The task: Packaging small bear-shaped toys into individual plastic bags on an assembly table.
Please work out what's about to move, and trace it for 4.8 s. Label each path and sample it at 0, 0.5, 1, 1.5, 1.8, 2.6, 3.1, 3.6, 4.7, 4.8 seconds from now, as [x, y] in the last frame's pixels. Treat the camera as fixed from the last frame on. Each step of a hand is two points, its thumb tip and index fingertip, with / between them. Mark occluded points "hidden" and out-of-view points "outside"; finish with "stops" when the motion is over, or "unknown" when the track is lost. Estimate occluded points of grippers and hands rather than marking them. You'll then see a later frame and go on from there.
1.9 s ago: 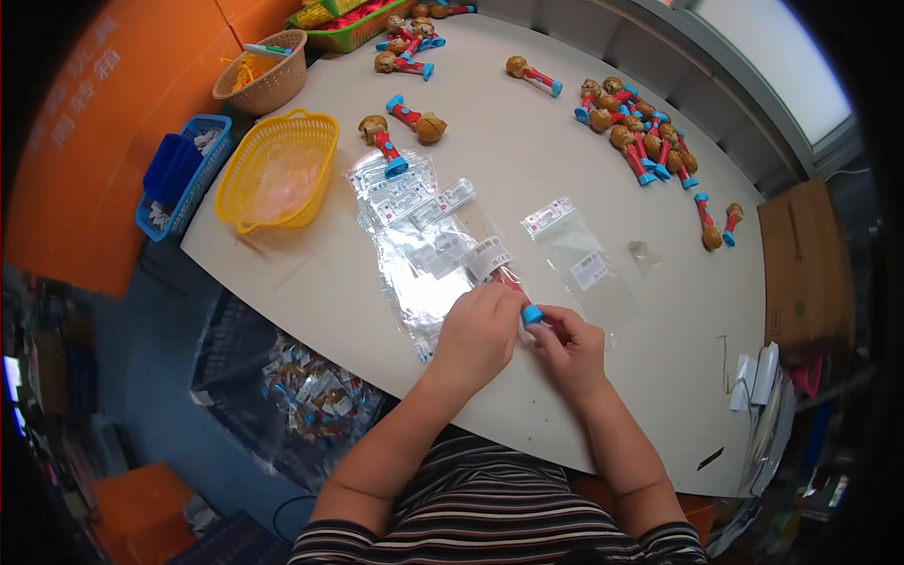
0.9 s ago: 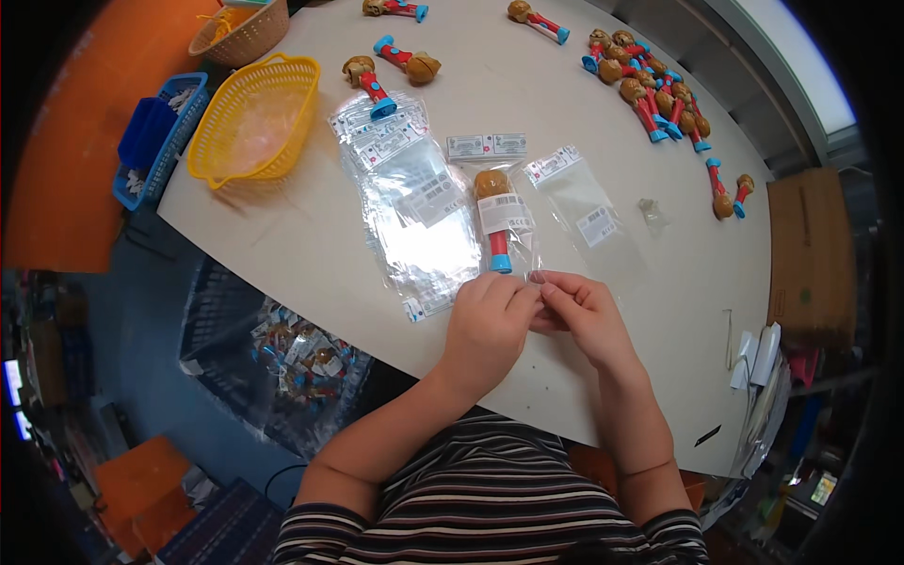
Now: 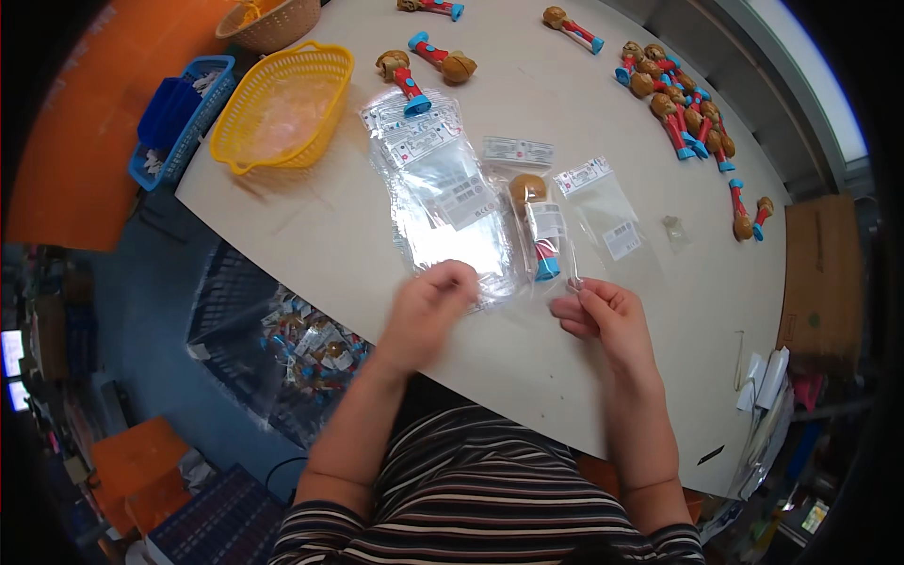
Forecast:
bear toy with red body and blue base: [538, 227] [542, 226] [537, 227] [540, 228] [544, 228] [542, 239] [552, 248] [549, 255] [335, 283] [276, 323]
clear plastic bag with barcode label: [533, 220] [543, 223] [542, 222] [541, 221] [544, 224] [545, 229] [556, 238] [551, 244] [325, 264] [264, 309]
left hand: [471, 289]/[469, 288] [303, 95]/[287, 91] [456, 185]/[401, 162] [529, 326]/[563, 280] [527, 316]/[539, 310] [520, 316]/[527, 304] [512, 307]/[522, 304] [525, 300]/[521, 297] [383, 326]/[306, 288] [306, 338]/[257, 327]
right hand: [583, 290]/[569, 285] [571, 299]/[556, 292] [567, 302]/[552, 295] [577, 298]/[557, 288] [587, 301]/[569, 290] [571, 327]/[566, 306] [579, 315]/[577, 315] [581, 307]/[573, 317] [636, 304]/[646, 305] [668, 283]/[671, 285]

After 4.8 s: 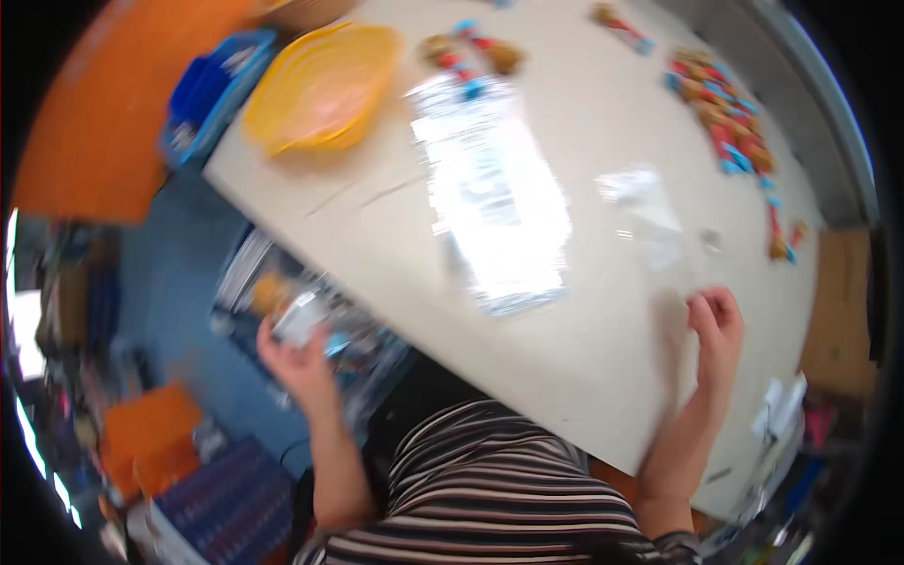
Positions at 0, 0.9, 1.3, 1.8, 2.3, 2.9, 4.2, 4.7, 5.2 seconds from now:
bear toy with red body and blue base: [720, 141] [720, 141] [720, 141] [720, 141] [720, 141] [720, 141] [609, 303] [611, 309] [607, 302]
clear plastic bag with barcode label: hidden hidden hidden [487, 209] [504, 191] [497, 193] [515, 195] [556, 212] [495, 222]
crumpled clear plastic scrap: [710, 240] [554, 231] hidden hidden hidden hidden hidden hidden hidden
left hand: [324, 330]/[275, 317] [544, 244]/[540, 194] [372, 131]/[343, 86] [507, 270]/[510, 258] [519, 284]/[515, 253] [513, 270]/[521, 241] [547, 262]/[546, 254] [578, 280]/[578, 273] [577, 292]/[580, 278]
right hand: [693, 296]/[695, 298] [585, 252]/[579, 217] [614, 269]/[614, 240] [556, 270]/[546, 268] [534, 248]/[534, 241] [529, 240]/[537, 238] [613, 319]/[601, 309] [606, 320]/[609, 298] [592, 317]/[600, 294]

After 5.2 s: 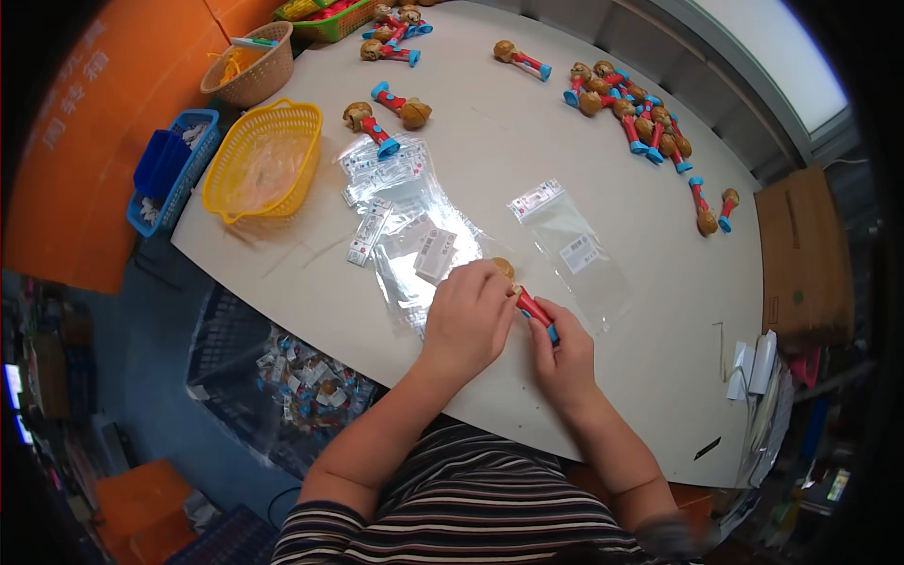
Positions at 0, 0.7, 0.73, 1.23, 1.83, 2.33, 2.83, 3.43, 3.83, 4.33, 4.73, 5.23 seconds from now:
bear toy with red body and blue base: [527, 301] [492, 302] [491, 302] [501, 291] [501, 298] [504, 299] [481, 314] [439, 292] [432, 287] [422, 294] [423, 295] [440, 284]
clear plastic bag with barcode label: [428, 254] [414, 246] [414, 243] [465, 239] [445, 247] [433, 264] [425, 271] [437, 268] [439, 267] [435, 277] [438, 277] [451, 271]
left hand: [511, 303]/[510, 289] [466, 291]/[471, 269] [467, 289]/[471, 270] [495, 306]/[505, 291] [497, 306]/[503, 292] [504, 299]/[508, 285] [485, 331]/[491, 318] [499, 337]/[504, 322] [483, 349]/[487, 336] [494, 363]/[495, 349] [491, 367]/[493, 357] [470, 377]/[463, 374]
right hand: [532, 324]/[536, 303] [516, 319]/[517, 299] [514, 320]/[515, 301] [531, 310]/[526, 304] [526, 317]/[534, 302] [521, 317]/[532, 299] [519, 355]/[512, 327] [508, 326]/[514, 291] [504, 326]/[504, 302] [505, 335]/[483, 338] [508, 337]/[482, 337] [523, 318]/[501, 322]

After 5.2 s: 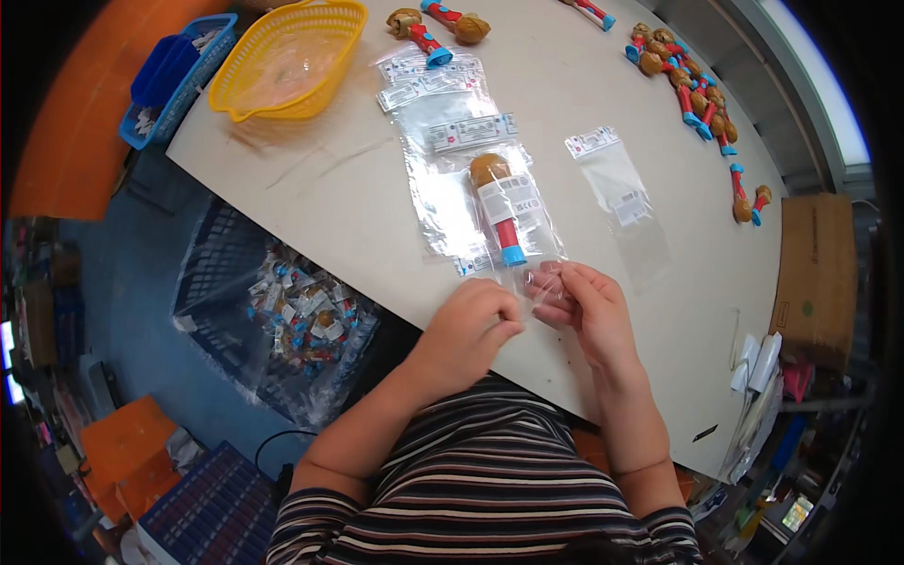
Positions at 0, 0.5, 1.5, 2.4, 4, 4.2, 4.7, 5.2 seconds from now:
bear toy with red body and blue base: [500, 210] [495, 219] [497, 213] [500, 226] [527, 257] [523, 249] [492, 261] [285, 310]
clear plastic bag with barcode label: [497, 202] [496, 213] [502, 201] [502, 216] [516, 235] [508, 229] [476, 236] [271, 302]
left hand: [511, 323]/[505, 319] [270, 50]/[272, 48] [503, 299]/[506, 271] [495, 268]/[472, 289] [539, 224]/[519, 202] [543, 212]/[512, 190] [465, 231]/[479, 187] [255, 302]/[265, 290]
right hand: [571, 265]/[544, 266] [551, 288]/[530, 289] [537, 284]/[537, 269] [546, 276]/[539, 295] [554, 300]/[561, 255] [557, 304]/[577, 252] [524, 307]/[536, 251] [562, 277]/[560, 248]

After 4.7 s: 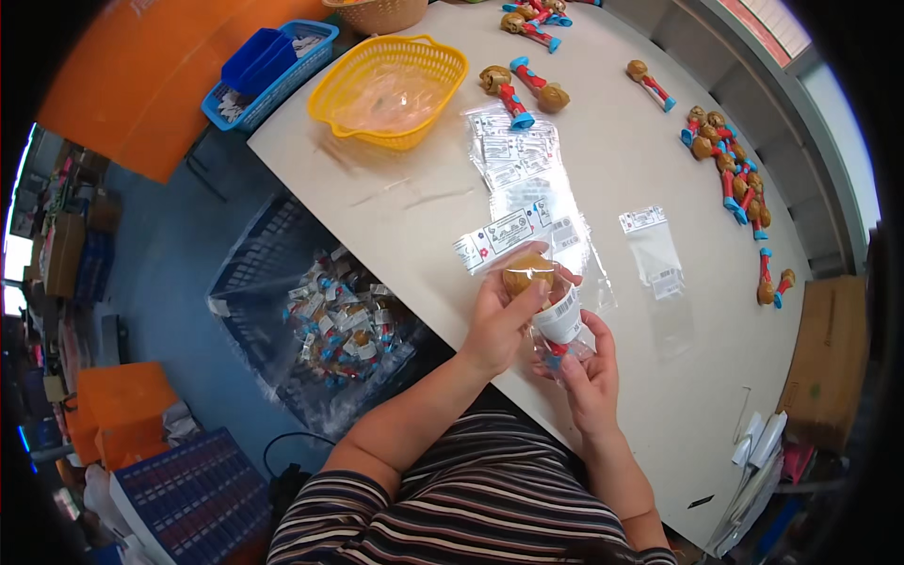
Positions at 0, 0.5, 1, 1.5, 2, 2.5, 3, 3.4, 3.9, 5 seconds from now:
bear toy with red body and blue base: [544, 311] [328, 319] hidden hidden hidden hidden hidden hidden hidden hidden
clear plastic bag with barcode label: [534, 287] [316, 308] hidden hidden hidden hidden hidden hidden hidden hidden
bear toy with red body and blue base: [766, 277] [766, 277] [766, 277] [766, 277] [766, 277] [766, 277] [766, 277] [766, 277] [751, 277] [628, 359]
clear plastic bag with barcode label: [568, 240] [568, 240] [568, 240] [551, 249] [551, 252] [552, 255] [553, 247] [546, 263] [544, 252] [551, 261]
left hand: [529, 281]/[544, 245] [302, 304]/[312, 295] [551, 305]/[547, 273] [567, 316]/[562, 303] [573, 320]/[569, 268] [564, 303]/[560, 265] [541, 298]/[543, 291] [546, 315]/[550, 315] [547, 321]/[551, 321] [585, 318]/[587, 313]
right hand: [564, 355]/[580, 309] [598, 335]/[600, 309] [613, 331]/[616, 311] [609, 304]/[590, 300] [599, 307]/[605, 290] [580, 303]/[591, 295] [569, 305]/[583, 294] [724, 262]/[740, 260] [734, 269]/[739, 274] [635, 373]/[631, 360]

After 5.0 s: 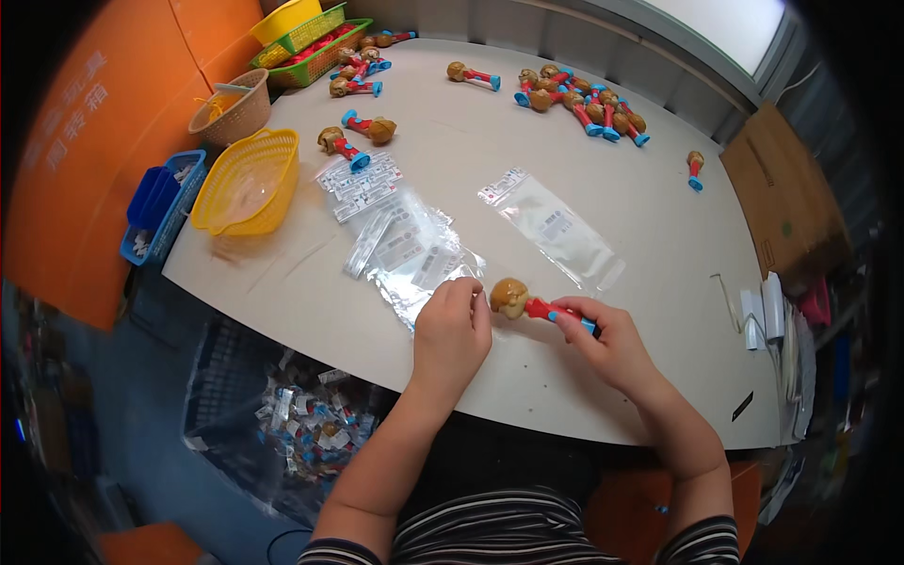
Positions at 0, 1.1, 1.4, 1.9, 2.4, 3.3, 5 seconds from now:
bear toy with red body and blue base: [538, 308] [526, 314] [534, 290] [491, 288] [462, 294] [443, 296] [437, 297]
clear plastic bag with barcode label: [421, 263] [452, 254] [476, 244] [451, 272] [446, 282] stops
left hand: [479, 297]/[478, 290] [506, 291]/[504, 284] [519, 302]/[519, 296] [529, 328]/[528, 317] [524, 345]/[524, 336] [512, 366]/[510, 354] [499, 381]/[495, 364]
right hand: [560, 320]/[553, 312] [540, 339]/[546, 322] [545, 322]/[554, 301] [541, 336]/[549, 307] [516, 329]/[516, 286] [520, 338]/[496, 350] [505, 348]/[485, 364]

